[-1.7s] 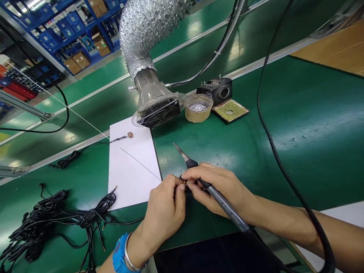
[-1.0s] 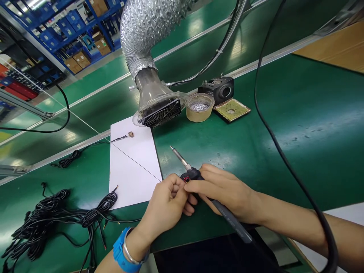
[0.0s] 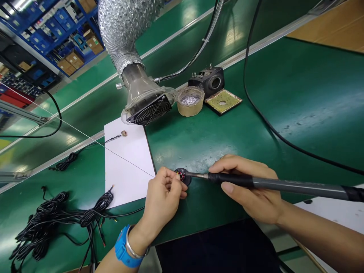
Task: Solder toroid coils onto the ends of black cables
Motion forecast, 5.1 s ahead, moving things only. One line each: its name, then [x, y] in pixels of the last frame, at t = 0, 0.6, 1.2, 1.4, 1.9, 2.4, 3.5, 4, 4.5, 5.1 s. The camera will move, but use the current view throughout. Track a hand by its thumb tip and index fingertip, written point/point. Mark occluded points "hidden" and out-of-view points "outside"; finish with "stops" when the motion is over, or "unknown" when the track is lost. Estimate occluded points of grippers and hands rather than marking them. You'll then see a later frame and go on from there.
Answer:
soldering iron: [262, 184] [262, 198] [265, 196] [266, 195] [225, 118] [202, 178] [195, 177] [183, 160] [192, 164] [194, 170]
bundled black cable: [96, 210] [96, 210] [96, 210] [95, 209] [93, 212] [92, 209] [98, 204] [91, 211] [83, 218] [87, 216]
left hand: [179, 173]/[179, 181] [180, 175]/[180, 182] [181, 175]/[180, 182] [179, 175]/[179, 182] [177, 178]/[177, 183] [178, 182]/[178, 186] [176, 184]/[176, 175] unknown
right hand: [223, 181]/[213, 175] [227, 193]/[212, 183] [230, 191]/[214, 180] [231, 191]/[216, 182] [215, 110]/[201, 100] [188, 177]/[181, 180] [185, 179]/[179, 176] [181, 189]/[163, 162] [177, 173]/[170, 164] [180, 178]/[169, 172]

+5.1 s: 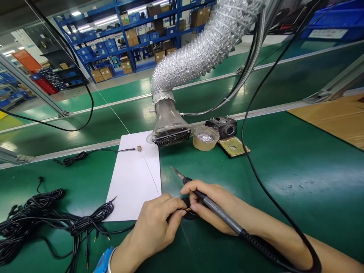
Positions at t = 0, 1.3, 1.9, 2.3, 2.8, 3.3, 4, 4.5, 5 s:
soldering iron: [208, 202] [209, 203] [212, 200] [211, 205] [211, 199] [209, 199] [212, 203] [203, 198] [194, 193]
bundled black cable: [94, 218] [98, 215] [97, 213] [97, 214] [97, 215] [99, 211] [95, 216] [82, 232] [66, 219]
thin solder wire: [150, 173] [151, 176] [151, 176] [154, 175] [154, 176] [153, 176] [153, 180] [144, 189] hidden
left hand: [181, 209]/[186, 210] [181, 210]/[185, 208] [180, 210]/[184, 209] [182, 213]/[186, 211] [183, 211]/[186, 210] [182, 214]/[186, 211] [180, 210]/[184, 211] [167, 214]/[165, 214] [57, 225]/[63, 217]
right hand: [193, 206]/[183, 197] [194, 215]/[182, 196] [191, 208]/[183, 192] [193, 211]/[184, 199] [194, 207]/[185, 193] [199, 213]/[182, 191] [195, 205]/[188, 199] unknown

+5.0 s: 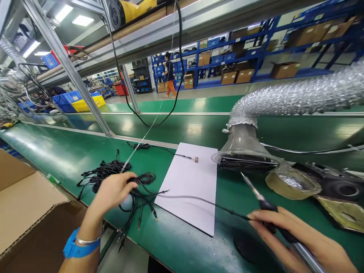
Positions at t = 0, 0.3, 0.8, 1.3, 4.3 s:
soldering iron: [282, 226] [193, 169] [189, 163] [192, 161] outside
bundled black cable: [138, 180] [132, 146] [139, 150] [138, 148] hidden
left hand: [135, 181]/[136, 178] [129, 147]/[128, 143] [139, 153]/[137, 149] [178, 159]/[176, 155] unknown
right hand: [249, 218]/[245, 208] [192, 163]/[187, 160] [188, 159]/[190, 156] [188, 157]/[190, 153] unknown

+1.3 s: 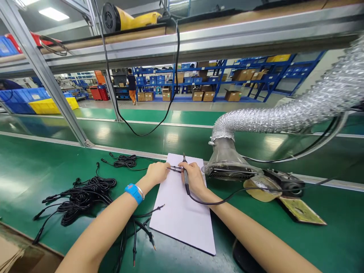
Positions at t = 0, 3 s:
soldering iron: [186, 174] outside
right hand: [179, 170]/[180, 165] outside

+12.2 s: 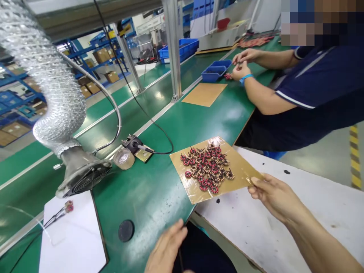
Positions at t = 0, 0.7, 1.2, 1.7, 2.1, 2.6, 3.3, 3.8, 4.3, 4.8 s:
cardboard sheet with pile of coils: [212, 168] [181, 194] [170, 202] stops
small bunch of toroid coils: hidden hidden hidden [143, 196] [144, 193] [140, 193] [140, 193] [125, 198] [112, 196] [108, 195]
left hand: [193, 263]/[192, 237] [164, 269]/[167, 245] [163, 263]/[165, 242] [164, 258]/[165, 243] [171, 260]/[167, 244] [170, 260]/[167, 245] [164, 261]/[165, 246] [165, 259]/[165, 246] [160, 259]/[164, 246] [166, 260]/[164, 243]
right hand: [247, 178]/[253, 180] [207, 202]/[212, 208] [155, 189]/[154, 185] [142, 205]/[140, 192] [150, 195]/[143, 191] [148, 190]/[135, 193] [149, 195]/[133, 193] [132, 203]/[123, 201] [116, 204]/[105, 192] [176, 215]/[174, 176]

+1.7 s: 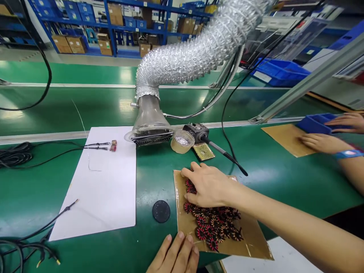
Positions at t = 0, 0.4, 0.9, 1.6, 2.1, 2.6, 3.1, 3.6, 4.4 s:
small bunch of toroid coils: [191, 187] [191, 184] [187, 181] [184, 180] [166, 172] [155, 161] stops
large bunch of toroid coils: hidden hidden hidden hidden hidden hidden hidden [208, 223] [182, 182]
left hand: [193, 262]/[197, 249] [196, 268]/[197, 251] [194, 267]/[197, 252] [194, 267]/[198, 252] [196, 266]/[198, 253] [194, 263]/[197, 251] [196, 267]/[198, 249] [187, 257]/[194, 229] [172, 196]/[175, 177]
right hand: [187, 195]/[185, 179] [197, 191]/[189, 181] [199, 185]/[178, 175] [193, 189]/[174, 173] [171, 183]/[161, 174] [155, 171]/[148, 152] [230, 237]/[254, 199] [208, 237]/[221, 219] [185, 196]/[188, 174]

